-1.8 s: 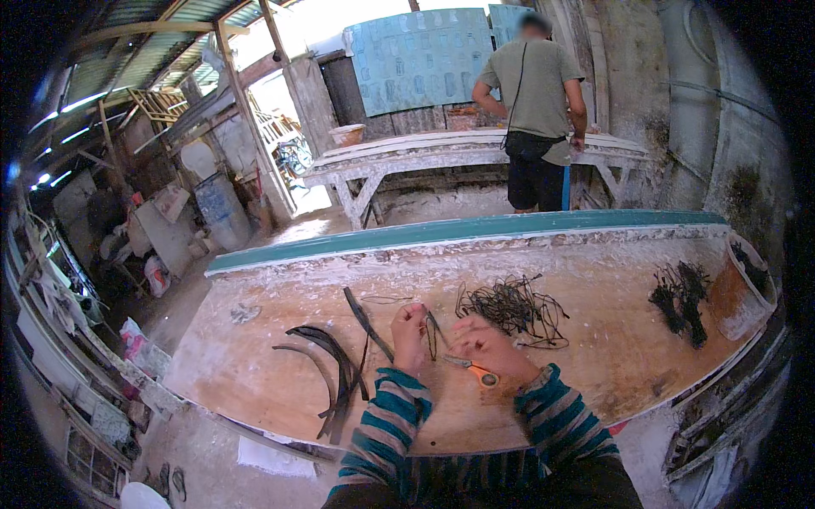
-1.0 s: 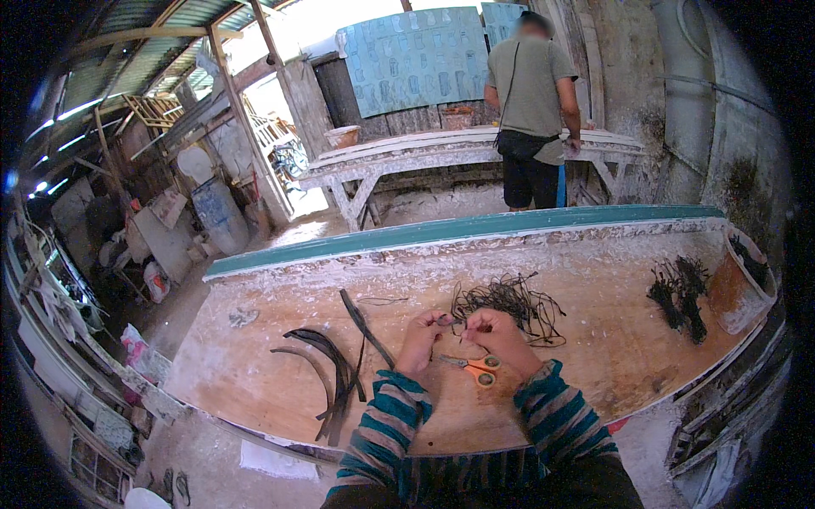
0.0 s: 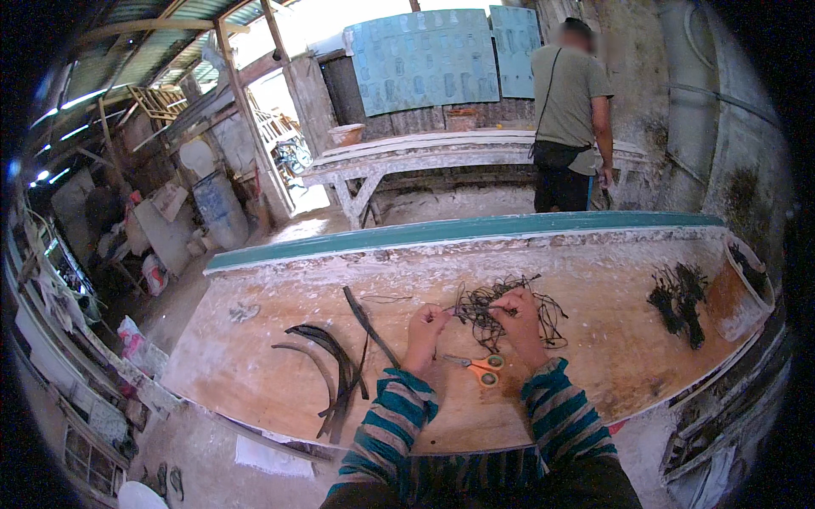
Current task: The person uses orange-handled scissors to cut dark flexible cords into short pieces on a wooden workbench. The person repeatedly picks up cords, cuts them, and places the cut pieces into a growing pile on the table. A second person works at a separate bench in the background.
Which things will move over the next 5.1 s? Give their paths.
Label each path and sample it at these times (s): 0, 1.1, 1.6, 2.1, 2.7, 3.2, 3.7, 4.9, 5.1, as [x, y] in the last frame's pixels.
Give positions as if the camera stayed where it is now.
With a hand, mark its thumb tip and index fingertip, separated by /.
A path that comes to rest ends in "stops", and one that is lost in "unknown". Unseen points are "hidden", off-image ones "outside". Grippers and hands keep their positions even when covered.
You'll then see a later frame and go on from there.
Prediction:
thin black cord: [471, 308] [475, 323] [499, 319] [453, 317] [448, 331] [480, 322] [494, 318] [449, 332] [450, 335]
left hand: [449, 312]/[446, 316] [466, 329]/[464, 328] [489, 341]/[480, 346] [436, 308]/[434, 309] [440, 312]/[439, 311] [470, 335]/[468, 336] [484, 343]/[475, 347] [443, 313]/[440, 315] [448, 314]/[444, 317]
right hand: [494, 310]/[497, 308] [484, 319]/[489, 318] [510, 297]/[511, 292] [475, 328]/[479, 321] [461, 355]/[461, 349] [492, 312]/[498, 309] [507, 301]/[510, 293] [457, 364]/[460, 358] [455, 363]/[460, 358]

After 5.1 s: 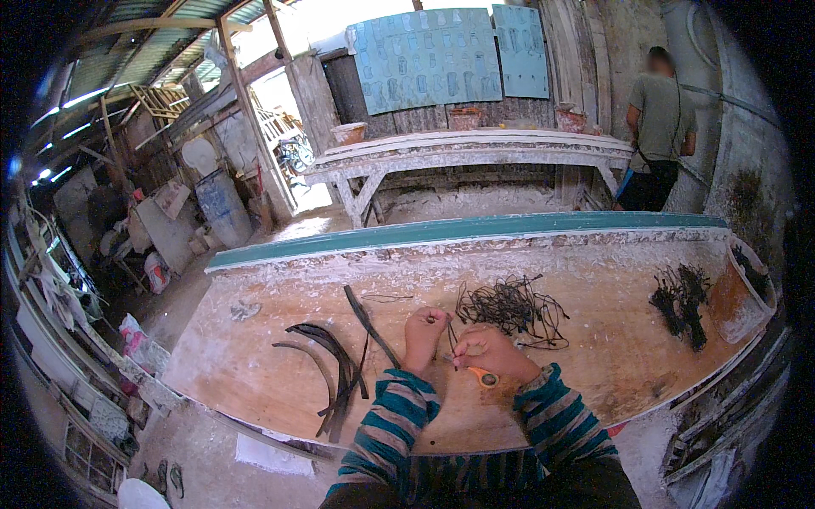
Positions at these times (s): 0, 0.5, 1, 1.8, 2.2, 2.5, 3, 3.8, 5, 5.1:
thin black cord: [451, 335] [471, 330] [496, 325] [485, 308] [444, 327] [442, 333] [456, 329] [500, 328] [447, 319] [447, 320]
left hand: [449, 314]/[445, 317] [466, 327]/[467, 327] [487, 349]/[486, 351] [465, 321]/[465, 323] [433, 307]/[429, 307] [437, 309]/[433, 309] [449, 315]/[446, 316] [494, 352]/[496, 350] [426, 303]/[428, 306] [425, 303]/[428, 306]
right hand: [456, 363]/[461, 358] [475, 328]/[482, 326] [500, 307]/[508, 308] [509, 302]/[511, 299] [459, 351]/[460, 346] [454, 363]/[451, 357] [464, 346]/[470, 343] [505, 308]/[507, 306] [474, 336]/[478, 336] [471, 339]/[476, 339]

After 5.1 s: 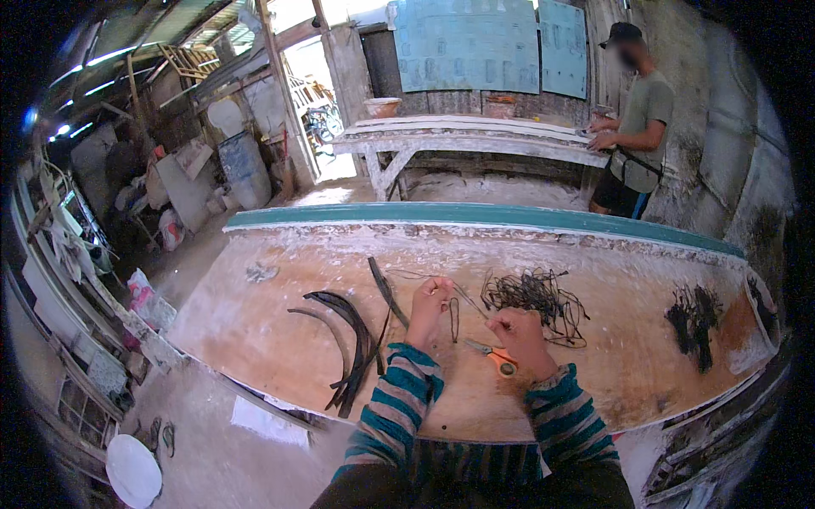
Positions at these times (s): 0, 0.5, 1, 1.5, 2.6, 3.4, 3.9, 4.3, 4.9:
thin black cord: [470, 300] [460, 305] [460, 303] [545, 293] hidden hidden hidden hidden hidden
wide black plastic strip: [387, 295] [387, 295] [387, 295] [387, 295] [392, 306] [391, 303] [391, 303] [411, 268] [495, 297]
left hand: [450, 280]/[452, 284] [441, 280]/[444, 283] [440, 277]/[442, 280] [412, 292]/[407, 282] [379, 286]/[378, 278] [394, 299]/[386, 286] [394, 298]/[386, 283] [412, 270]/[406, 258] [486, 302]/[491, 296]
right hand: [492, 323]/[497, 323] [477, 329]/[484, 330] [483, 327]/[483, 326] [547, 285]/[549, 284] [526, 297]/[527, 290] [501, 314]/[500, 307] [499, 315]/[498, 309] [496, 315]/[496, 308] [494, 299]/[497, 301]

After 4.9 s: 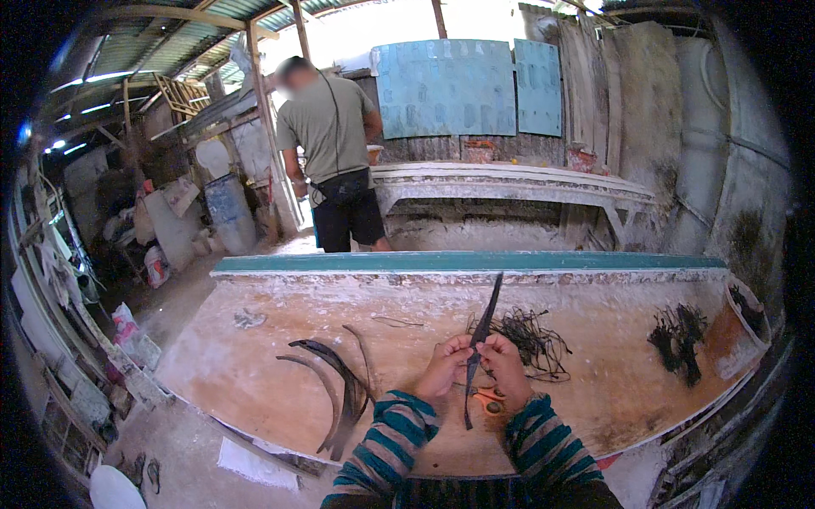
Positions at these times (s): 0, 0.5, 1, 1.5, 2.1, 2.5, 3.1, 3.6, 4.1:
left hand: [470, 349]/[476, 342] [472, 345]/[476, 338] [475, 347]/[481, 336] [476, 348]/[485, 335] [468, 342]/[472, 344] [465, 340]/[466, 345] [462, 336]/[462, 340] [461, 335]/[459, 340] [472, 343]/[468, 351]

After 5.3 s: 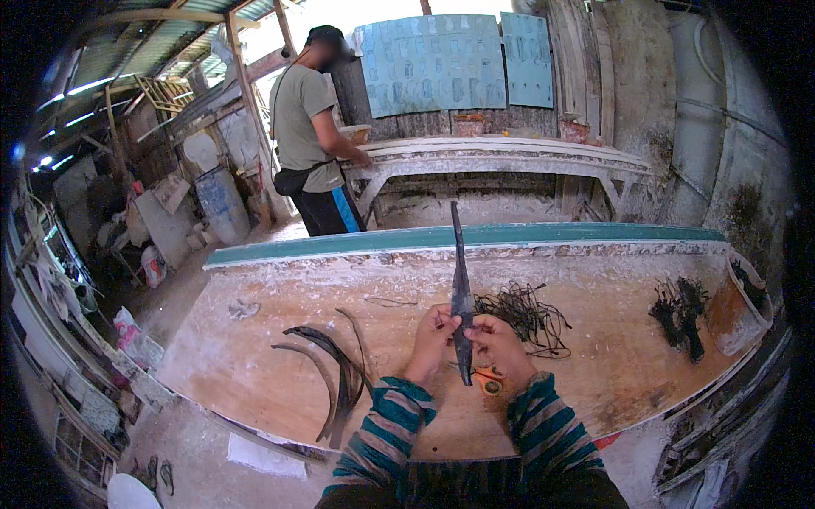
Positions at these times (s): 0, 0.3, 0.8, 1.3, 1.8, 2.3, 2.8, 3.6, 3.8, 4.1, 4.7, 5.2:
wide black plastic strip: [462, 303] [464, 294] [458, 291] [463, 294] [460, 291] [456, 308] [447, 306] [450, 343] [459, 351] [459, 350] [460, 363] [458, 371]
left hand: [458, 317]/[455, 310] [463, 316]/[459, 308] [464, 317]/[460, 308] [463, 323]/[461, 311] [461, 319]/[458, 310] [457, 313]/[457, 309] [447, 311]/[446, 309] [456, 319]/[454, 316] [463, 325]/[463, 324] [461, 322]/[458, 325] [460, 319]/[456, 322] [463, 323]/[458, 328]
right hand: [468, 330]/[470, 328] [472, 324]/[473, 324] [474, 318]/[475, 319] [472, 323]/[473, 319] [463, 333]/[464, 321] [466, 336]/[468, 332] [449, 365]/[456, 361] [460, 329]/[461, 339] [472, 319]/[473, 326] [474, 319]/[478, 326] [465, 331]/[470, 335] [476, 318]/[478, 321]

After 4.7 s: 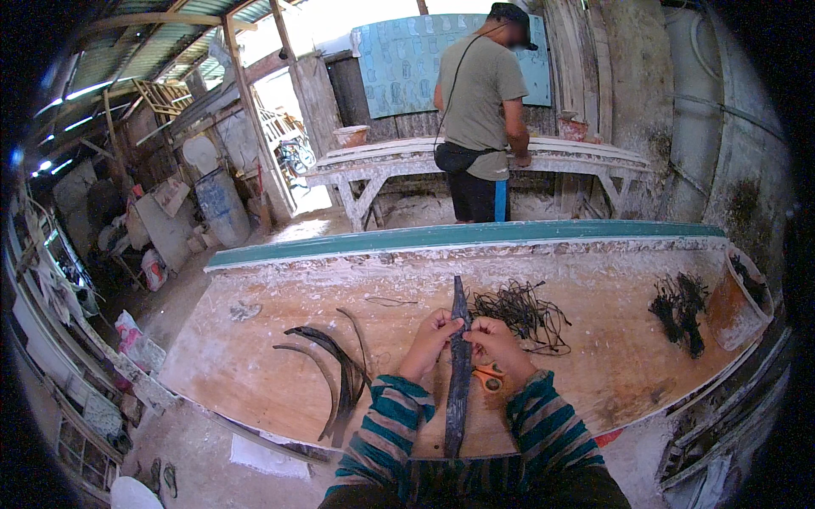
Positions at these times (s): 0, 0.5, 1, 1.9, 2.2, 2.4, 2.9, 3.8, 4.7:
wide black plastic strip: [460, 365] [459, 373] [451, 356] [468, 347] [468, 347] [467, 346] [467, 349] [465, 337] [455, 333]
left hand: [459, 321]/[455, 324] [462, 325]/[458, 330] [449, 310]/[443, 319] [436, 442]/[364, 416] outside outside outside [466, 334]/[461, 338] [455, 330]/[453, 337]
right hand: [464, 333]/[470, 337] [475, 320]/[477, 322] [456, 340]/[464, 343] [466, 325]/[469, 329] [467, 325]/[469, 329] [466, 326]/[468, 329] [464, 329]/[467, 331] [471, 324]/[471, 322] [464, 331]/[464, 336]

